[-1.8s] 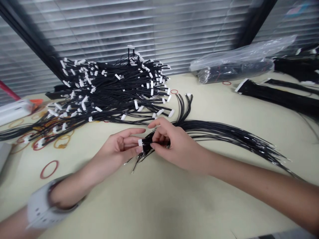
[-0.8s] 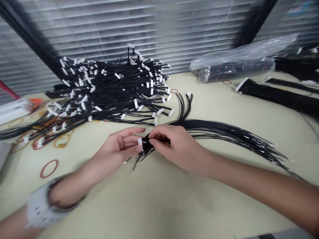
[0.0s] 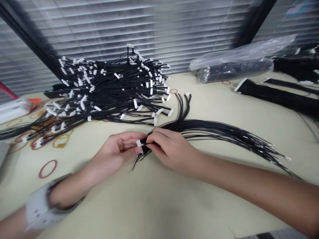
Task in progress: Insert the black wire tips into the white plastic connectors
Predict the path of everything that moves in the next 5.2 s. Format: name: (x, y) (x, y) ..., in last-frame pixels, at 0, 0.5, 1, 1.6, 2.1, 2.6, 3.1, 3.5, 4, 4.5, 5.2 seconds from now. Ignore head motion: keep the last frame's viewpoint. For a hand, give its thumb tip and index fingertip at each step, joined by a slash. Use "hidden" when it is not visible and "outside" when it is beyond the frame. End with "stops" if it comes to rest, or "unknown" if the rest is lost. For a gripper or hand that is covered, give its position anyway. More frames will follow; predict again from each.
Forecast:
black wire with metal tip: (147, 143) (147, 143) (147, 144) (148, 145) (147, 144) (146, 147) (145, 149) (150, 134) (144, 143) stops
right hand: (150, 144)/(149, 148) (152, 143)/(150, 146) (151, 144)/(150, 148) (152, 144)/(151, 147) (152, 145)/(151, 147) (150, 148)/(150, 151) (149, 147)/(148, 152) (153, 131)/(152, 135) (154, 143)/(153, 147) (155, 144)/(149, 145) (151, 145)/(146, 147)

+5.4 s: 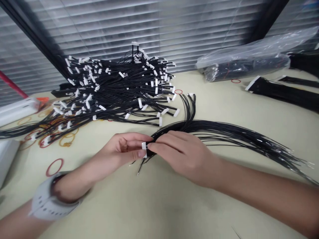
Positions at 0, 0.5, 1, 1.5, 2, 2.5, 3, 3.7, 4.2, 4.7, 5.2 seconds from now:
black wire harness with white connector: (147, 147) (148, 146) (150, 150) (149, 155) (149, 145) (148, 144) (149, 145) (148, 149) (142, 134) stops
black wire with metal tip: (149, 146) (153, 144) (153, 147) (152, 152) (153, 144) (150, 145) (152, 145) (150, 150) hidden hidden hidden
left hand: (149, 152)/(154, 140) (149, 151)/(154, 139) (150, 155)/(156, 143) (151, 159)/(158, 146) (149, 148)/(153, 135) (149, 148)/(152, 134) (149, 149)/(154, 136) (150, 153)/(157, 140) (141, 136)/(143, 127) (142, 140)/(144, 128) (141, 137)/(143, 126)
right hand: (160, 147)/(153, 149) (159, 145)/(158, 146) (161, 147)/(158, 149) (159, 151)/(157, 154) (163, 142)/(159, 143) (159, 146)/(156, 147) (159, 146)/(156, 147) (160, 149)/(154, 155) (166, 150)/(158, 152) (159, 139)/(161, 140) (165, 134)/(162, 139)

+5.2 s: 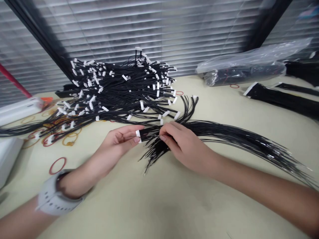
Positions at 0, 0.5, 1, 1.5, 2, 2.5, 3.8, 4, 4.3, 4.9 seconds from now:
black wire harness with white connector: (144, 135) (143, 134) (142, 134) (144, 136) (147, 139) (151, 141) (148, 139) (148, 140) (148, 141) (149, 143)
black wire with metal tip: (159, 136) (161, 139) (162, 138) (161, 137) (160, 140) (154, 145) (151, 142) (152, 144) (152, 143) (154, 146)
left hand: (144, 137)/(145, 127) (142, 135)/(144, 126) (142, 135)/(144, 126) (143, 136)/(147, 128) (146, 140)/(150, 132) (151, 143)/(154, 135) (148, 142)/(151, 131) (148, 142)/(151, 132) (148, 142)/(151, 133) (148, 146)/(150, 135)
right hand: (166, 135)/(164, 140) (166, 138)/(165, 143) (166, 137)/(166, 143) (165, 137)/(166, 144) (162, 139)/(163, 144) (158, 144)/(159, 149) (155, 141)/(155, 147) (155, 142)/(158, 148) (156, 141)/(158, 147) (158, 145)/(159, 151)

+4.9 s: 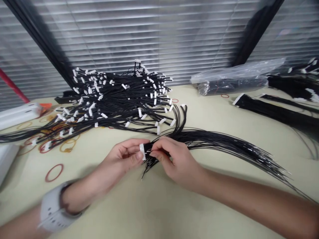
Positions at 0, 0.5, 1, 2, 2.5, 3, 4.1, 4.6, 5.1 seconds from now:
right hand: (154, 151)/(155, 157) (154, 149)/(157, 155) (154, 151)/(157, 157) (155, 150)/(155, 154) (155, 150)/(156, 155) (154, 151)/(154, 155) (159, 149)/(154, 149) (161, 150)/(157, 158) (160, 149)/(155, 153)

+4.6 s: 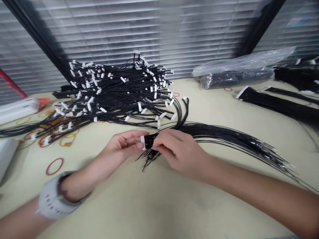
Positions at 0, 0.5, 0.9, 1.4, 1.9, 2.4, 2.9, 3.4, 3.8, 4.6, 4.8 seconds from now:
black wire harness with white connector: (147, 141) (146, 142) (146, 142) (146, 145) (141, 136) (142, 137) (143, 138) (143, 139) (145, 140) (146, 142) (146, 144)
left hand: (146, 144)/(148, 134) (147, 144)/(150, 135) (146, 144)/(149, 135) (148, 147)/(152, 138) (139, 137)/(140, 129) (140, 138)/(142, 130) (142, 140)/(144, 131) (143, 141)/(145, 133) (145, 141)/(148, 134) (147, 144)/(150, 136) (148, 145)/(151, 137)
right hand: (160, 143)/(157, 151) (159, 142)/(154, 146) (159, 144)/(153, 149) (158, 146)/(149, 151) (156, 153)/(157, 152) (158, 140)/(157, 142) (158, 137)/(157, 140) (158, 139)/(156, 143) (159, 141)/(159, 147) (158, 143)/(158, 147) (157, 144)/(156, 149)

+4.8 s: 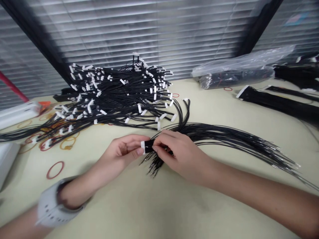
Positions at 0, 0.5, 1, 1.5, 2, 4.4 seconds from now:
black wire harness with white connector: (147, 146) (147, 147) (147, 146) (146, 128) (184, 97) hidden
left hand: (148, 148)/(151, 140) (148, 149)/(152, 140) (147, 149)/(152, 139) (122, 126)/(134, 120) (180, 131)/(181, 125) (208, 161)/(201, 130)
right hand: (157, 146)/(157, 151) (154, 147)/(154, 151) (154, 145)/(153, 150) (151, 137)/(151, 137) (167, 109)/(169, 116) unknown

